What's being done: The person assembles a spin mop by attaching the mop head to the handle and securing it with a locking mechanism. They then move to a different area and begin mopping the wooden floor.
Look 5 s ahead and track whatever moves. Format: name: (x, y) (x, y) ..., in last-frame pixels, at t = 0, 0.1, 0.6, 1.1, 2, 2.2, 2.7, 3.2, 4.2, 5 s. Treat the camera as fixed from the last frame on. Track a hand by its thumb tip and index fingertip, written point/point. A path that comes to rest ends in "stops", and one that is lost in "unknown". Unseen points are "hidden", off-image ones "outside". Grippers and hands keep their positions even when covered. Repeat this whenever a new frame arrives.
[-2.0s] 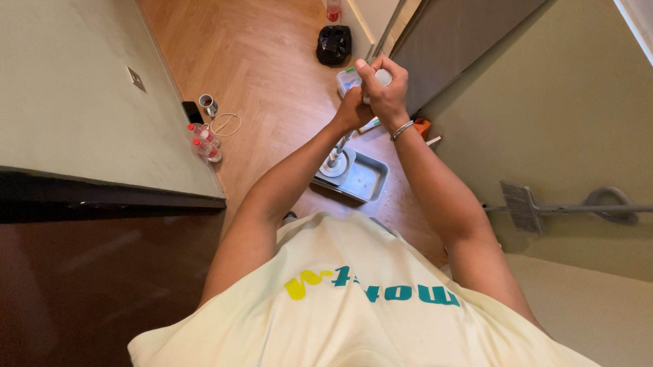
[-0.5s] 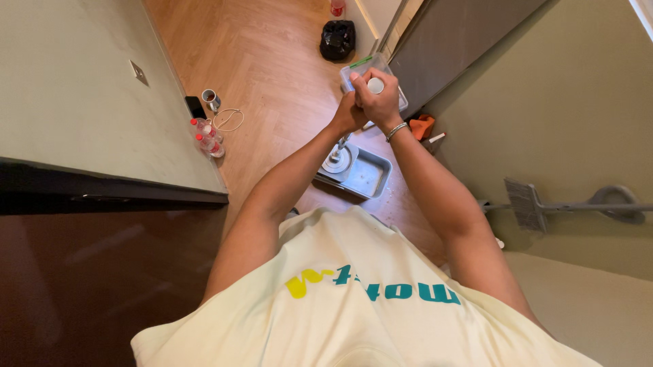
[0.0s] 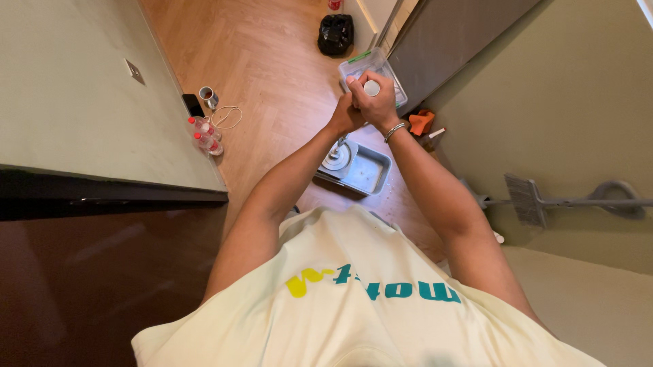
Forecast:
spin mop with white and steel handle: (350, 126) (349, 126) (355, 118) (350, 123) (348, 123) (348, 123) (348, 123) (347, 122) (333, 134) (334, 140)
left hand: (378, 106)/(373, 100) (379, 101)/(373, 99) (390, 84)/(387, 78) (380, 100)/(371, 98) (374, 107)/(371, 98) (376, 106)/(372, 96) (374, 106)/(370, 97) (371, 109)/(370, 97) (354, 99)/(348, 94) (346, 108)/(340, 105)
right hand: (349, 78)/(358, 94) (349, 74)/(358, 89) (365, 45)/(372, 58) (350, 73)/(360, 86) (346, 79)/(354, 92) (347, 78)/(355, 91) (345, 81)/(354, 93) (343, 84)/(352, 95) (319, 87)/(331, 94) (317, 103)/(328, 108)

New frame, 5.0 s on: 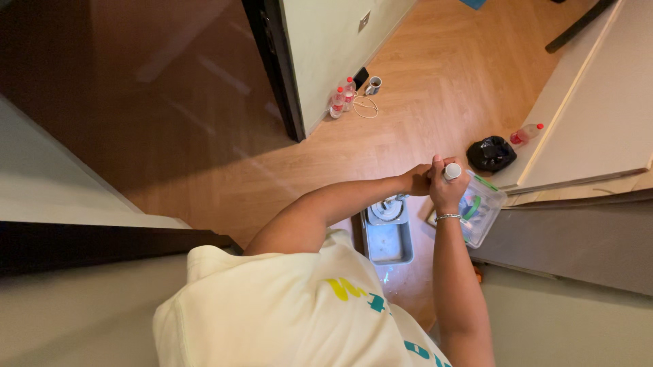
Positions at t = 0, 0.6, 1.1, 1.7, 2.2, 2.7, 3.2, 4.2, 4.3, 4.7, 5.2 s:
spin mop with white and steel handle: (413, 192) (424, 190) (450, 188) (501, 183) (450, 200) (446, 194) (444, 198) (469, 196) (469, 201) (472, 204) (473, 206)
left hand: (447, 187)/(446, 182) (457, 196)/(470, 190) unknown
right hand: (436, 156)/(438, 168) (451, 161)/(452, 172) unknown

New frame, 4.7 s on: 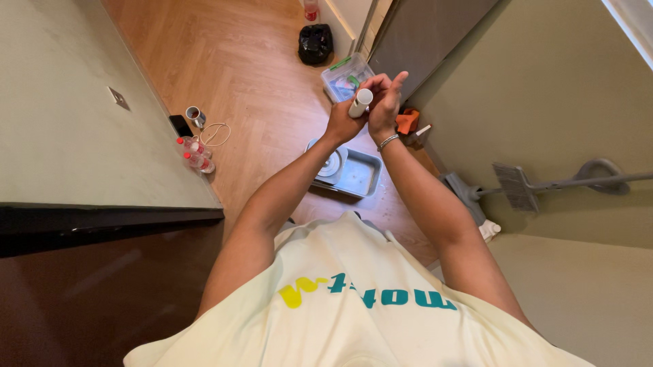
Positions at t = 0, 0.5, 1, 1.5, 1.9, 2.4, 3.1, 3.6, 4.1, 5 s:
right hand: (408, 74)/(369, 87) (399, 79)/(366, 84) (407, 76)/(373, 76) (407, 84)/(373, 84) (403, 83)/(368, 86) (361, 98)/(362, 86) (345, 105)/(355, 101) (347, 102)/(358, 96) (345, 103)/(357, 97) (347, 108)/(360, 103)

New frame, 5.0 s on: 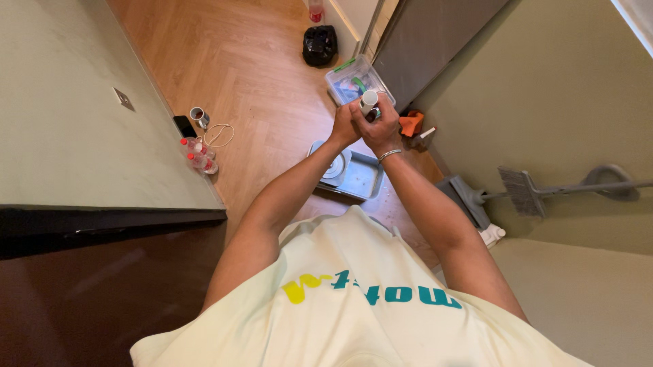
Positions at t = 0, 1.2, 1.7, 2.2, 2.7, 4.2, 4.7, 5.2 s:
spin mop with white and steel handle: (361, 114) (363, 111) (358, 111) (350, 116) (331, 121) (358, 107) (352, 121) (346, 125)
left hand: (374, 110)/(373, 103) (376, 108)/(375, 103) (372, 108)/(371, 101) (362, 112)/(362, 107) (346, 118)/(343, 116) (383, 96)/(373, 107) (373, 114)/(364, 119) (367, 115)/(360, 122)
right hand: (352, 105)/(366, 101) (356, 102)/(370, 97) (350, 108)/(363, 100) (341, 115)/(356, 106) (323, 121)/(325, 107) (345, 134)/(356, 116) (333, 145)/(342, 127) (330, 149)/(341, 128)

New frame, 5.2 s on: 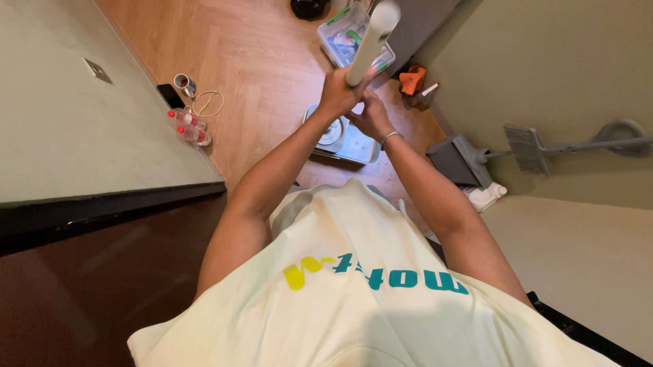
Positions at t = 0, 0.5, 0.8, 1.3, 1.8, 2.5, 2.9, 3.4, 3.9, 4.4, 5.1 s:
spin mop with white and steel handle: (352, 84) (355, 93) (346, 104) (342, 83) (358, 63) (356, 95) (344, 99) (345, 100) (329, 102) (301, 109) (301, 107)
left hand: (375, 72)/(367, 80) (380, 80)/(375, 86) (367, 97)/(364, 92) (357, 88)/(354, 81) (384, 46)/(379, 39) (379, 86)/(376, 77) (368, 80)/(369, 69) (364, 90)/(364, 79) (347, 88)/(344, 72) (318, 97)/(313, 72) (320, 87)/(317, 65)
right hand: (337, 110)/(346, 88) (343, 105)/(351, 82) (351, 109)/(360, 78) (335, 79)/(338, 65) (363, 20)/(371, 10) (359, 47)/(366, 64) (338, 47)/(348, 62) (333, 68)/(342, 78) (311, 72)/(321, 77) (278, 87)/(289, 90) (278, 89)/(289, 93)

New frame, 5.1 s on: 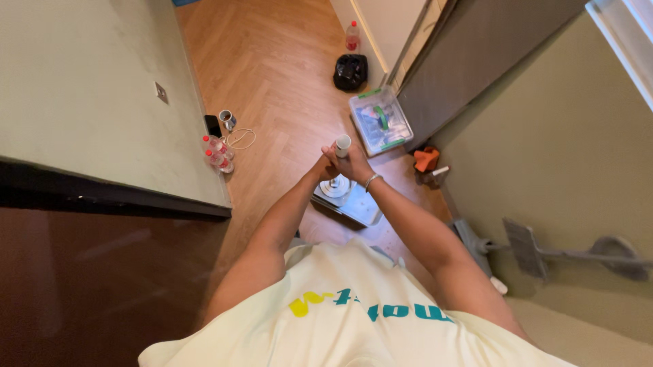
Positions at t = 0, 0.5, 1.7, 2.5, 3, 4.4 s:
spin mop with white and steel handle: (338, 165) (369, 165) (370, 181) (351, 213) (343, 200) outside
left hand: (357, 154)/(359, 136) (380, 174)/(372, 173) (385, 184)/(378, 185) (373, 196)/(370, 206) (368, 185)/(365, 196) outside
right hand: (323, 148)/(331, 153) (356, 141)/(368, 150) (381, 183)/(374, 167) (366, 204)/(376, 196) (368, 203)/(367, 193) outside

